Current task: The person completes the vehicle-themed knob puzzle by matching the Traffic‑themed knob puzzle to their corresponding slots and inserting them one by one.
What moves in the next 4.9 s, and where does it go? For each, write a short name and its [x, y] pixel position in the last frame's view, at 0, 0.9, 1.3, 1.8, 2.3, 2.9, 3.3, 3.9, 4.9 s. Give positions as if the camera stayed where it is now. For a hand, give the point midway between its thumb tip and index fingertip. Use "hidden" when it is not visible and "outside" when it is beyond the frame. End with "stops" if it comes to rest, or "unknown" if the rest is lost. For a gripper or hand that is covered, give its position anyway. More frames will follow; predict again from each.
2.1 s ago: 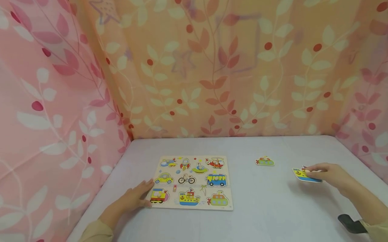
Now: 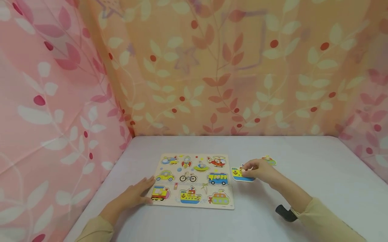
yellow and blue ship puzzle piece: [243, 175] [223, 180] [217, 182] [210, 187] [205, 189] [195, 194] [190, 196] stops
right hand: [241, 173] [222, 179] [216, 182] [208, 186] [203, 187] [193, 193] [188, 195] [189, 195] [244, 169]

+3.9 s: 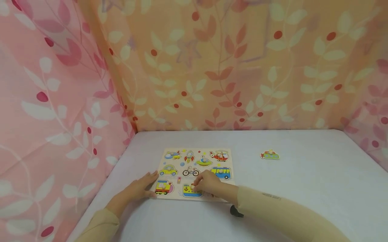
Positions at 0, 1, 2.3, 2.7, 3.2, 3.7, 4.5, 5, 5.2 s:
green submarine puzzle piece: [270, 155] [270, 155] [270, 155] [271, 155] [270, 155] [271, 159] [268, 164] [264, 167] [263, 167]
right hand: [192, 189] [247, 164] [272, 152] [270, 154] [271, 155] [271, 157] [268, 164] [263, 166] [262, 166]

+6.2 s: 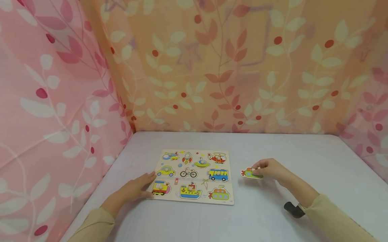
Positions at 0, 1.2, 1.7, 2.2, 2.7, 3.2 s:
green submarine puzzle piece: [252, 173] [241, 184] [236, 188] [231, 191] [228, 192] [225, 194]
right hand: [251, 173] [240, 184] [235, 187] [229, 189] [227, 192] [224, 192]

